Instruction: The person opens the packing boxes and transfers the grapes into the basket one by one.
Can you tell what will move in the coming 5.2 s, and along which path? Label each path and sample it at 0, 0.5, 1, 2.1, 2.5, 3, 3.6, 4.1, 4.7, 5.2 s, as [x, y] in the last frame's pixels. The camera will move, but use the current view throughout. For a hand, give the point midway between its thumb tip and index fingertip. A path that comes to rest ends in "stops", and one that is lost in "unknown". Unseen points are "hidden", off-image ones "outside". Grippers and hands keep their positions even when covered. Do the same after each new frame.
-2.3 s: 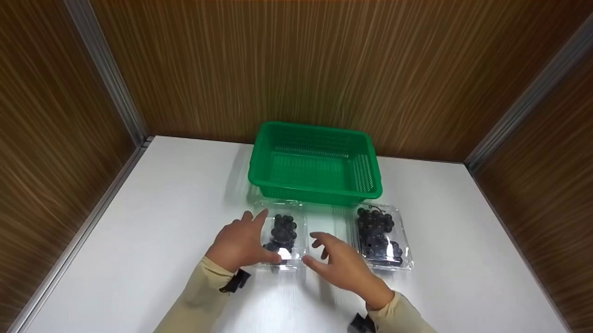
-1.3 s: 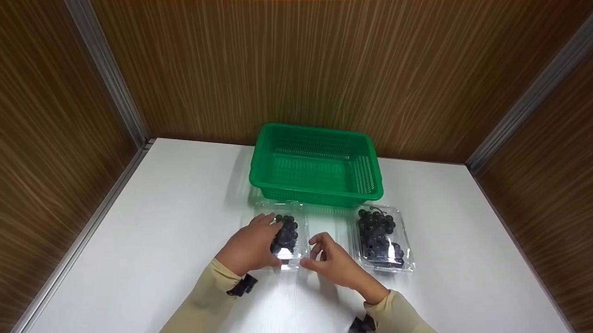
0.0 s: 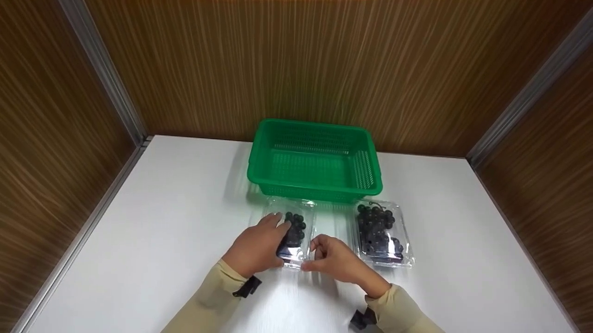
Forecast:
left hand: [291, 240] [291, 240] [295, 242] [296, 241] [301, 246] [301, 244] [301, 243] [303, 243] [309, 244] [317, 243]
right hand: [311, 258] [310, 255] [314, 264] [316, 264] [316, 264] [320, 256] [325, 252] stops

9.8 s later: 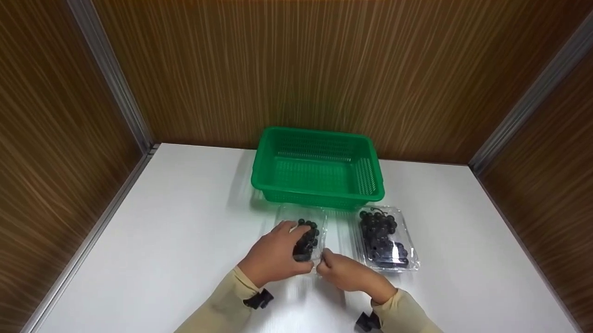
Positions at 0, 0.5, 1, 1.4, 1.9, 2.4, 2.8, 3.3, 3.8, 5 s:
left hand: [315, 242] [317, 241] [318, 248] [316, 248] [322, 244] [326, 240] [324, 234] [313, 223] [292, 214] [259, 217]

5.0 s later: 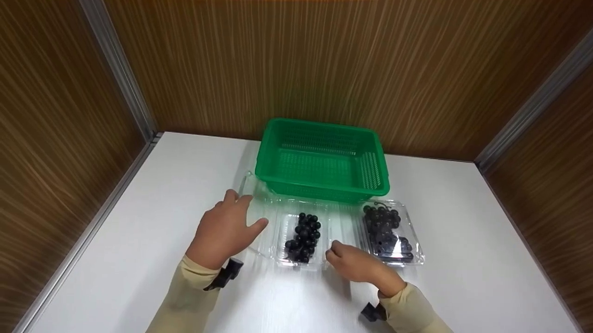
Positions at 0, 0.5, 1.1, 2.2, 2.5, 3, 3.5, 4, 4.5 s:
left hand: [263, 208] [252, 209] [249, 207] [253, 212] [253, 210] [251, 214] [254, 217] [265, 217] [274, 212]
right hand: [336, 252] [337, 253] [338, 252] [338, 254] [339, 253] [340, 253] [338, 253] [339, 249] [339, 239]

